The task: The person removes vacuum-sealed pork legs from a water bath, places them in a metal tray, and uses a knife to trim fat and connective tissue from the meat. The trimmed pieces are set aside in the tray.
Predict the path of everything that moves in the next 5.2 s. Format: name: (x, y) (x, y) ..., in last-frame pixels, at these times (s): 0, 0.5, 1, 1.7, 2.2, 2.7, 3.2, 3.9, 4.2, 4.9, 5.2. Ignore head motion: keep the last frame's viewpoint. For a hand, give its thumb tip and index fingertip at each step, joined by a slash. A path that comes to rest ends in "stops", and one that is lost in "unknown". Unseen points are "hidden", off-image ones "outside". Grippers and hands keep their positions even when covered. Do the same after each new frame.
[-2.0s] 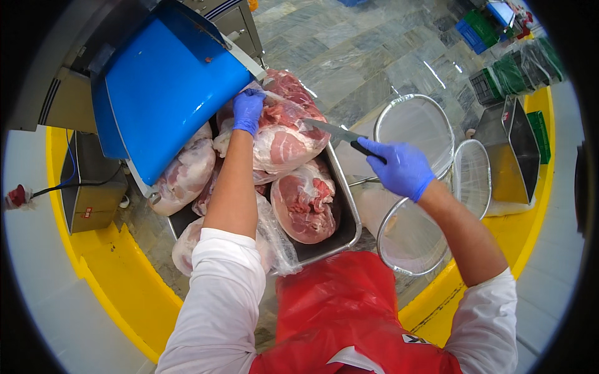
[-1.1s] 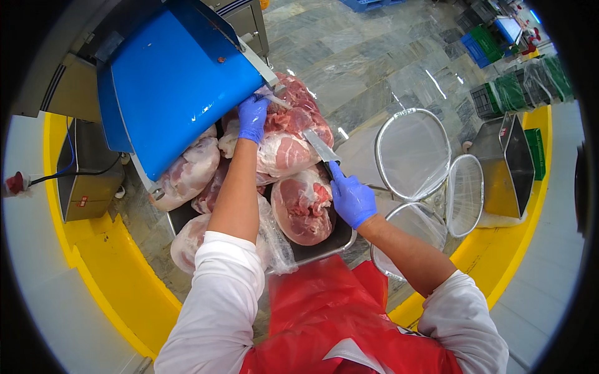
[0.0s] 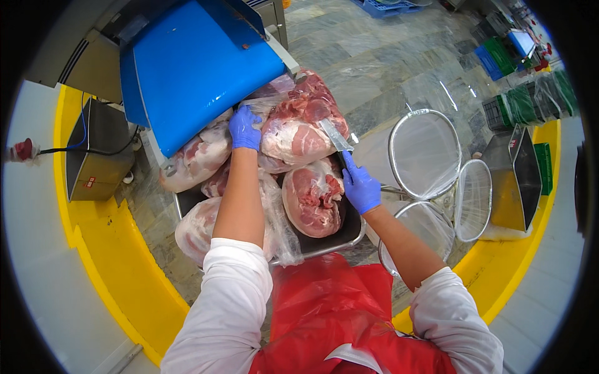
black-handled butcher knife: (342, 146) (342, 147) (308, 114) (329, 136) (324, 138) (356, 173) (328, 150) (301, 139) (304, 140) (334, 150) (333, 149)
clear plastic vacuum wrap: (271, 196) (271, 193) (276, 131) (267, 111) (264, 113) (262, 187) (269, 194) (267, 186) (268, 188) (279, 206) (278, 207)
left hand: (243, 105)/(247, 102) (244, 101)/(247, 100) (249, 96)/(254, 99) (243, 98)/(245, 98) (231, 101)/(239, 99) (242, 112)/(245, 115) (256, 149)/(254, 148) (256, 146)/(263, 143) (264, 149)/(272, 150) (266, 151)/(260, 148) (262, 152)/(261, 150)
right hand: (345, 173)/(346, 152) (369, 176)/(362, 156) (326, 117)/(330, 115) (352, 166)/(344, 144) (338, 164)/(332, 142) (370, 206)/(370, 183) (362, 178)/(350, 157) (330, 150)/(323, 138) (326, 161)/(316, 145) (348, 173)/(340, 156) (346, 173)/(340, 158)

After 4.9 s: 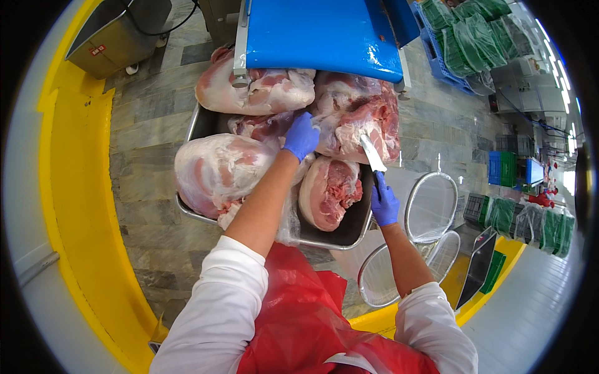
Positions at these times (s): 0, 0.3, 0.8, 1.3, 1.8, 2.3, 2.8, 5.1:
black-handled butcher knife: (375, 164) (372, 162) (368, 161) (399, 167) (411, 184) (409, 177) (374, 232) (496, 277)
clear plastic vacuum wrap: (297, 182) (294, 184) (290, 180) (283, 175) (299, 172) (293, 168) (256, 166) (506, 173)
large raw pork leg: (355, 118) (356, 119) (354, 118) (352, 118) (359, 133) (360, 130) (355, 119) (355, 119)
left hand: (318, 127)/(312, 120) (312, 125)/(310, 122) (307, 123)/(306, 122) (322, 141)/(319, 140) (359, 197)/(353, 198) (342, 200)/(337, 198) (245, 210)/(248, 211) unknown
right hand: (373, 189)/(378, 172) (369, 188)/(375, 173) (364, 188)/(370, 174) (404, 197)/(408, 177) (408, 216)/(418, 197) (405, 211)/(412, 192) (376, 261)/(384, 241) (485, 288)/(490, 274)

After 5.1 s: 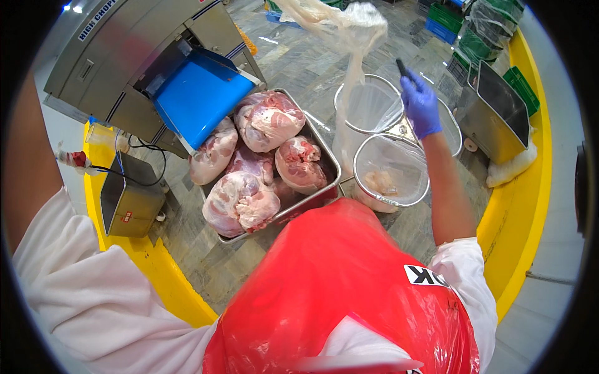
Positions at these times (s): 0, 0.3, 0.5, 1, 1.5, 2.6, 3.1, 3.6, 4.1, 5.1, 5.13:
black-handled butcher knife: (401, 65) (409, 55) (414, 48) (426, 32) (397, 153) (398, 149) (426, 148) (437, 128) (404, 124) (287, 104) (280, 106)
clear plastic vacuum wrap: (351, 28) (317, 16) (315, 26) (374, 55) (354, 120) (354, 120) (357, 119) (365, 107) hidden hidden hidden
right hand: (402, 80)/(401, 71) (425, 22)/(424, 8) outside (432, 50)/(431, 43) (405, 169)/(407, 164) (396, 169)/(396, 171) (425, 168)/(425, 167) (436, 144)/(435, 145) (409, 143)/(409, 144) (309, 108)/(303, 99) (301, 108)/(294, 99)

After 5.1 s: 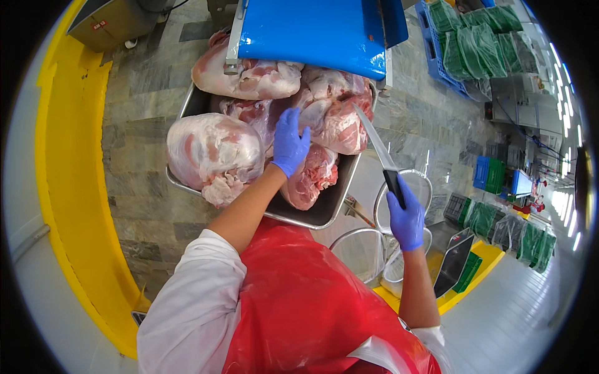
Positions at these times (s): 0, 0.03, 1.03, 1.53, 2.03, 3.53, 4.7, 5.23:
black-handled butcher knife: (384, 156) (379, 151) (364, 122) (357, 126) (355, 142) (347, 136) (346, 105) (353, 140)
left hand: (313, 130)/(304, 109) (306, 126)/(295, 107) (288, 122)/(292, 113) (291, 127)/(293, 124) (288, 121)/(290, 110) (291, 125)/(292, 112) (300, 124)/(301, 111) (296, 125)/(297, 112)
right hand: (393, 196)/(400, 179) (391, 190)/(396, 170) (386, 144)/(380, 132) (371, 152)/(367, 135) (360, 171)/(363, 153) (349, 163)/(353, 147) (358, 110)/(362, 113) (362, 173)/(363, 152)

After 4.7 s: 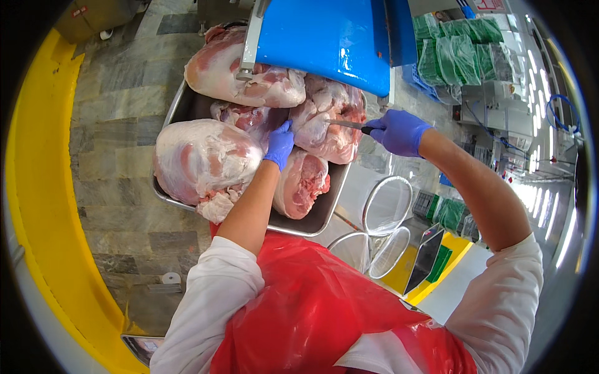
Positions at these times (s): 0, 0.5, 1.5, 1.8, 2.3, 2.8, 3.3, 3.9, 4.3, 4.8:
black-handled butcher knife: (358, 125) (348, 154) (371, 149) (363, 142) (343, 155) (365, 155) (341, 153) (325, 142) (375, 143) (369, 136)
left hand: (290, 133)/(291, 120) (288, 135)/(288, 122) (285, 135)/(284, 121) (286, 137)/(284, 122) (283, 138)/(285, 125) (277, 132)/(279, 119) (284, 143)/(290, 135) (285, 140)/(293, 123) (282, 133)/(284, 119) (284, 136)/(281, 122)
right hand: (371, 133)/(371, 134) (356, 185)/(358, 166) (389, 170)/(382, 158) (382, 165)/(375, 153) (350, 180)/(352, 165) (377, 177)/(373, 161) (348, 181)/(350, 164) (327, 176)/(334, 155) (398, 172)/(391, 159) (383, 161)/(374, 147)

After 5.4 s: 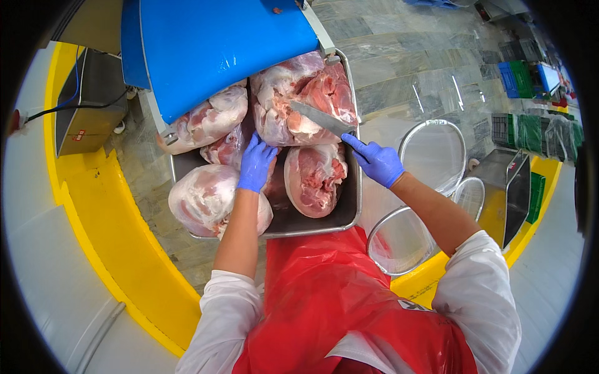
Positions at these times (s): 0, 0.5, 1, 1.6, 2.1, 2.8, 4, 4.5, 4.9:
black-handled butcher knife: (335, 127) (342, 107) (335, 141) (334, 140) (335, 140) (330, 141) (301, 104) (331, 120) (332, 128)
left hand: (270, 149)/(271, 131) (268, 141)/(266, 127) (270, 142)/(267, 128) (284, 105)/(264, 99) (272, 107)/(263, 107) (272, 99)/(268, 98) stops
right hand: (356, 154)/(345, 135) (380, 119)/(361, 107) (353, 171)/(344, 148) (352, 168)/(343, 148) (353, 168)/(347, 146) (352, 175)/(343, 150) (328, 108)/(330, 100) (356, 147)/(349, 123) (350, 160)/(346, 137)

